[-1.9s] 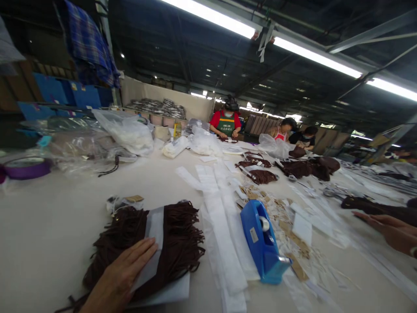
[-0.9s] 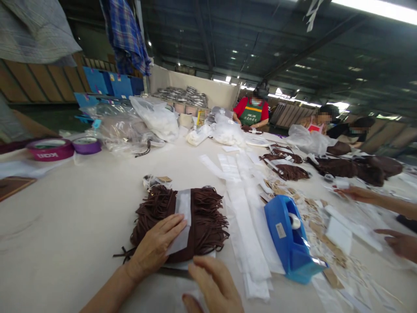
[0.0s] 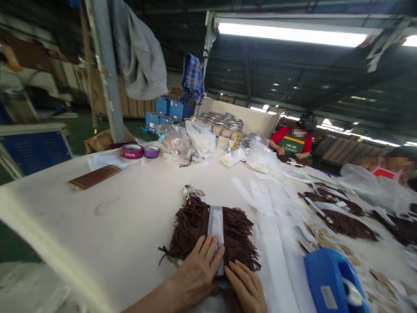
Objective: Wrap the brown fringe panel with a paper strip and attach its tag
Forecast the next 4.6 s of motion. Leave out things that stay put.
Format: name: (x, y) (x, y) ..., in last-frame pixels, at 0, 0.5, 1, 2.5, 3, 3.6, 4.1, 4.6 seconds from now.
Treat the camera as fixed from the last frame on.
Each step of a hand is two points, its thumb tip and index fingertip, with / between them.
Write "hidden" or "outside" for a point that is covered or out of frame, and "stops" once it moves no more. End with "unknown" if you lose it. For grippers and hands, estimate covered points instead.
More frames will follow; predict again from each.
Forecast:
brown fringe panel: (214, 237) (214, 237) (214, 237) (215, 233) (214, 230) (211, 233) (209, 229) (209, 229)
left hand: (220, 288)/(224, 249) (212, 272)/(223, 245) (209, 271)/(223, 244) (217, 267)/(228, 245) (212, 268)/(225, 243) (221, 272)/(224, 243) (219, 272)/(223, 245) (208, 272)/(222, 244)
right hand: (231, 288)/(226, 270) (242, 310)/(233, 286) (232, 312)/(225, 282) (247, 267)/(245, 259) (248, 260)/(244, 247) (246, 260)/(248, 249) (245, 287)/(248, 268) outside/(217, 298)

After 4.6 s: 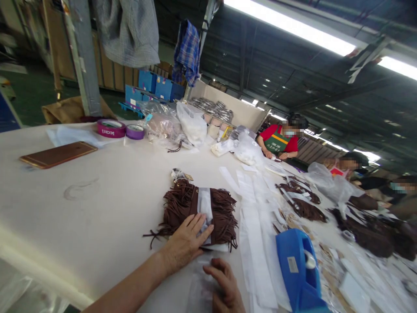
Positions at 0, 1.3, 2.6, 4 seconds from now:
left hand: (197, 252)/(212, 227) (192, 244)/(209, 227) (196, 234)/(208, 225) (194, 239)/(208, 219)
right hand: (208, 293)/(205, 273) (217, 219)/(210, 216) (210, 221)/(201, 210) (207, 229)/(203, 235)

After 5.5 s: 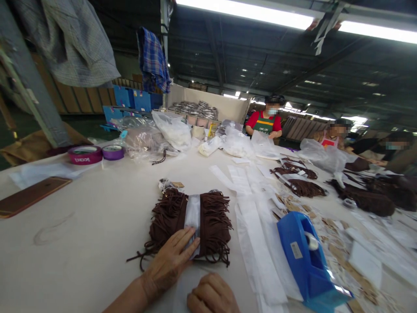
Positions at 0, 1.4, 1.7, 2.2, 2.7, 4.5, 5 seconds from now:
piece of clear tape: hidden hidden hidden hidden hidden (345, 287) outside
left hand: (187, 251)/(200, 241) (185, 239)/(195, 226) (181, 244)/(196, 224) (183, 243)/(197, 223) (187, 242)/(199, 221) unknown
right hand: (192, 293)/(188, 305) (194, 222)/(196, 222) (194, 218)/(197, 220) (195, 215)/(196, 219) (195, 214)/(196, 219) (355, 283)/(350, 295) outside

